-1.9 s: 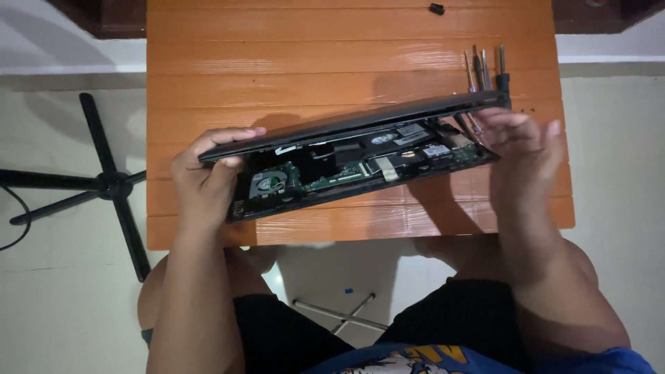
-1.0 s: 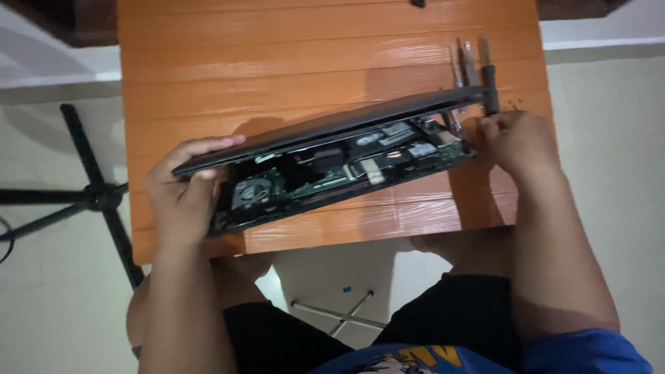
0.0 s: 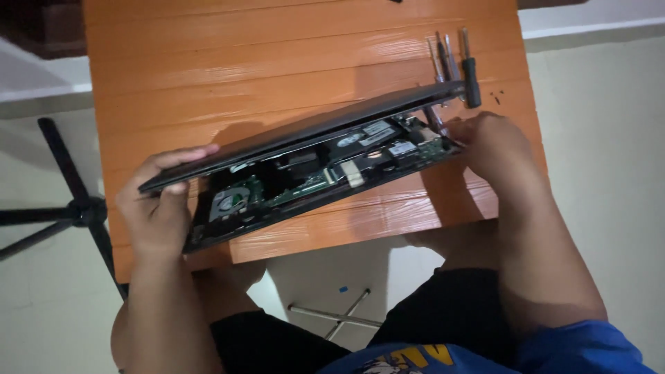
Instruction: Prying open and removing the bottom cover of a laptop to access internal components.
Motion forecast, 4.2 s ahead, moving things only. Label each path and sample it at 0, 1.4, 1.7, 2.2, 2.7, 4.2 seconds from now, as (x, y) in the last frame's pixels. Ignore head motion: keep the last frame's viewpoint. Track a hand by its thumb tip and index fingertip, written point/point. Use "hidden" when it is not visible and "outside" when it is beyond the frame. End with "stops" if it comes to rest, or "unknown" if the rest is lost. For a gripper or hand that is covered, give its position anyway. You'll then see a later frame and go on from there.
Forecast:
black laptop lid and top case: (303, 132) (307, 157) (317, 165) (312, 167) (304, 167) (305, 166)
laptop base with exposed motherboard: (322, 182) (329, 208) (335, 217) (333, 217) stops
long screwdriver with clear purple handle: (439, 119) outside (620, 104) (562, 100) (555, 102) (549, 108)
left hand: (184, 177)/(199, 157) (180, 205)/(201, 182) (185, 204)/(201, 184) (184, 208)/(220, 178) (179, 211)/(214, 180) (180, 209)/(214, 181)
right hand: (465, 151)/(448, 141) outside outside (633, 83)/(575, 69) (607, 81)/(558, 79) (602, 85)/(554, 90)

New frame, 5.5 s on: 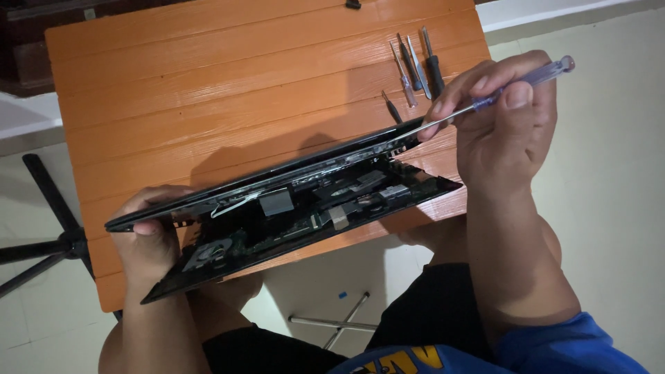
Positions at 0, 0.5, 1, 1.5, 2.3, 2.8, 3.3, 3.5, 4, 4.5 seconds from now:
long screwdriver with clear purple handle: (482, 104) (482, 105) (481, 107) (483, 108) (449, 141) (447, 142) (445, 141) (446, 142) (446, 142) (504, 116)
right hand: (514, 84)/(480, 90) (507, 89)/(479, 94) (503, 91)/(478, 94) (507, 95)/(483, 94) (461, 131)/(441, 133) (459, 134)/(438, 140) (456, 131)/(435, 137) (457, 132)/(437, 135) (457, 129)/(436, 133) (536, 103)/(507, 106)

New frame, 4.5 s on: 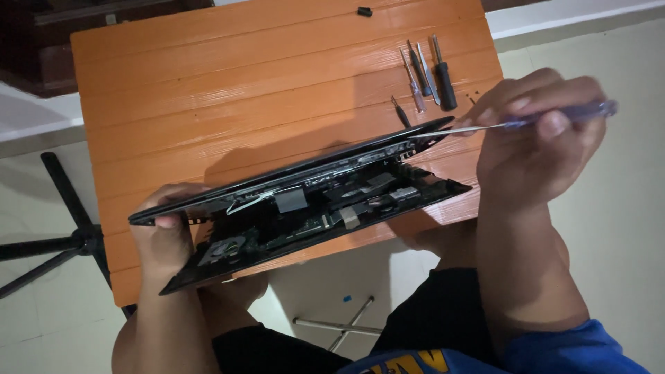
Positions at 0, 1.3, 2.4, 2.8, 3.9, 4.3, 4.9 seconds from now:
long screwdriver with clear purple handle: (514, 123) (543, 101) (541, 102) (532, 106) (508, 111) (508, 112) (502, 113)
left hand: (167, 222)/(202, 192) (161, 223)/(200, 193) (166, 224)/(201, 205) (167, 223)/(202, 204) (166, 224)/(203, 202) (166, 224)/(203, 202) (167, 223)/(203, 208)
right hand: (545, 110)/(518, 113) (581, 80)/(552, 94) (581, 80)/(547, 92) (568, 82)/(538, 95) (539, 90)/(510, 104) (539, 90)/(511, 103) (529, 90)/(504, 106)

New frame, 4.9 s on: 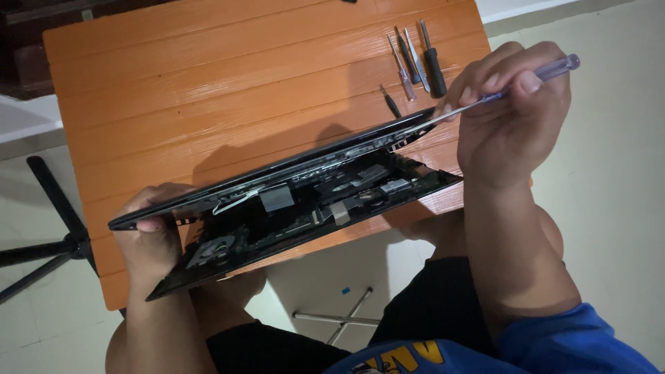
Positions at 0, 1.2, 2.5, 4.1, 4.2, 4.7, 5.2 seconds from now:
black laptop lid and top case: (274, 166) (275, 165) (274, 166) (301, 149) (300, 151) (294, 164) (250, 157)
laptop base with exposed motherboard: (306, 215) (308, 214) (307, 215) (306, 206) (305, 208) (285, 214) (262, 208)
long screwdriver with clear purple handle: (490, 98) (487, 99) (482, 92) (466, 157) (417, 167) (376, 214) (349, 192)
left hand: (150, 226)/(190, 208) (150, 227)/(191, 205) (150, 223)/(188, 203) (167, 199)/(197, 178) (167, 199)/(198, 180) (178, 195)/(197, 188) (141, 220)/(159, 193)
right hand: (517, 73)/(492, 90) (511, 75)/(487, 90) (502, 63)/(484, 79) (448, 157)/(433, 147) (407, 180)/(401, 153) (380, 221)/(372, 209) (320, 241)/(344, 194)

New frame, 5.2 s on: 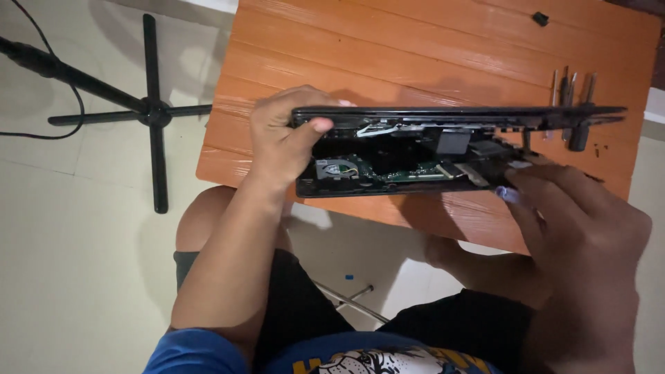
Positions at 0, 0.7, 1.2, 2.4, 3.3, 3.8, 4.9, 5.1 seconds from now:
black laptop lid and top case: (455, 116) (455, 105) (457, 115) (464, 119) (469, 114) stops
laptop base with exposed motherboard: (431, 166) (442, 154) (440, 161) (428, 175) (422, 174) (419, 174) stops
long screwdriver with clear purple handle: (507, 193) (507, 171) (451, 199) (418, 222) (404, 224) (397, 225) (391, 223) (391, 223)
left hand: (331, 120)/(339, 106) (340, 126)/(346, 105) (347, 140)/(354, 112) (361, 133)/(358, 111) stops
right hand: (440, 222)/(506, 193) (502, 158)/(509, 165) (450, 194)/(456, 187) (439, 228)/(432, 218) (434, 225)/(430, 231) (434, 226)/(422, 229) (431, 226)/(415, 222) (434, 227)/(415, 222)

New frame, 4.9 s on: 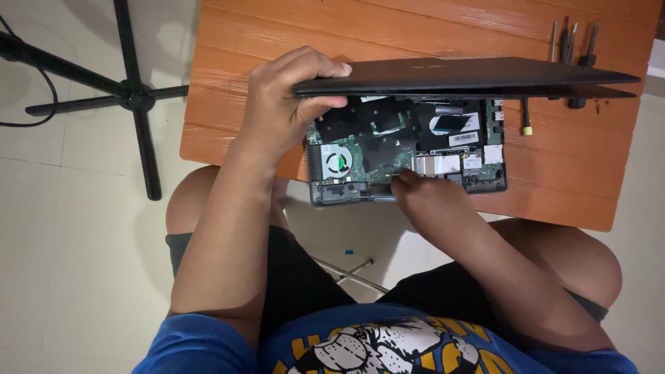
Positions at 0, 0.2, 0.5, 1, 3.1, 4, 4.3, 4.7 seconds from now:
black laptop lid and top case: (460, 76) (460, 75) (465, 78) (448, 83) (426, 86) (427, 76) (423, 80) (421, 79)
long screwdriver with clear purple handle: (383, 196) (383, 197) (382, 196) (389, 180) (396, 180) hidden hidden hidden
left hand: (345, 105)/(344, 76) (344, 104)/(345, 77) (347, 108)/(346, 78) (344, 107)/(345, 81) (342, 99)/(329, 90) (345, 103)/(341, 75) stops
right hand: (423, 198)/(407, 194) (426, 199)/(407, 195) (424, 195)/(405, 193) (379, 195)/(393, 170) (399, 171)/(389, 163) (364, 171)/(371, 134) (366, 169)/(371, 133) (371, 171)/(377, 133)

